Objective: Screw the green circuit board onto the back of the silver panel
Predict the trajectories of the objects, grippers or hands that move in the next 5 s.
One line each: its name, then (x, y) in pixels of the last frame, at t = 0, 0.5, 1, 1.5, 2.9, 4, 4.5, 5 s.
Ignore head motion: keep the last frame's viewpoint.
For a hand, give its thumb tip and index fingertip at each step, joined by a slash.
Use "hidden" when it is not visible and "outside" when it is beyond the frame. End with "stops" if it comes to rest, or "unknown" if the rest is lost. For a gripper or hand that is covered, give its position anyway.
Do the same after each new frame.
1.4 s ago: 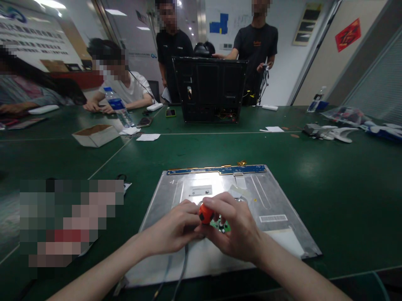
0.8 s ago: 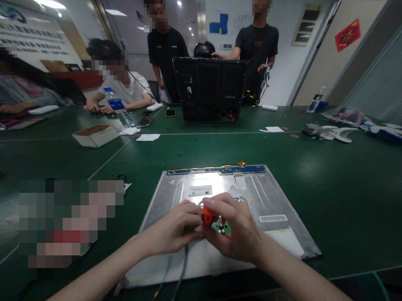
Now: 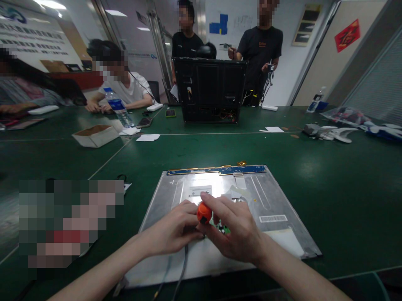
left hand: (146, 236)/(146, 239) (146, 236)/(147, 239) (146, 236)/(146, 239) (146, 235)/(145, 240) (146, 236)/(149, 238) (149, 237)/(154, 236) (149, 236)/(152, 238) (146, 235)/(148, 240)

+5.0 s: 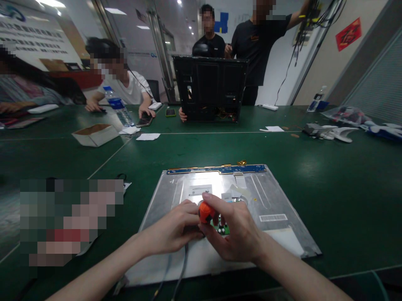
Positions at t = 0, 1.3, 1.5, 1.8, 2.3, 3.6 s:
orange and black screwdriver: (205, 212) (207, 212) (209, 213) (216, 212) (216, 209) (208, 209)
right hand: (150, 229)/(146, 201) (150, 229)/(148, 199) (151, 230)/(152, 200) (156, 227)/(162, 195) (157, 226)/(164, 195) (149, 227)/(149, 195)

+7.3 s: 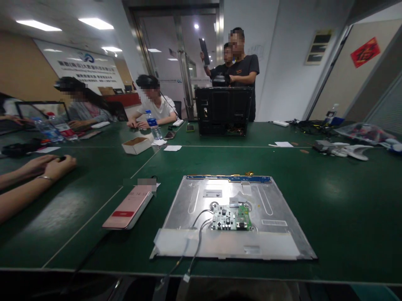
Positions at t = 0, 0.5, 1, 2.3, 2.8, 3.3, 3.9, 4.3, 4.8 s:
orange and black screwdriver: hidden hidden (309, 221) (267, 188) (268, 187) (267, 189) stops

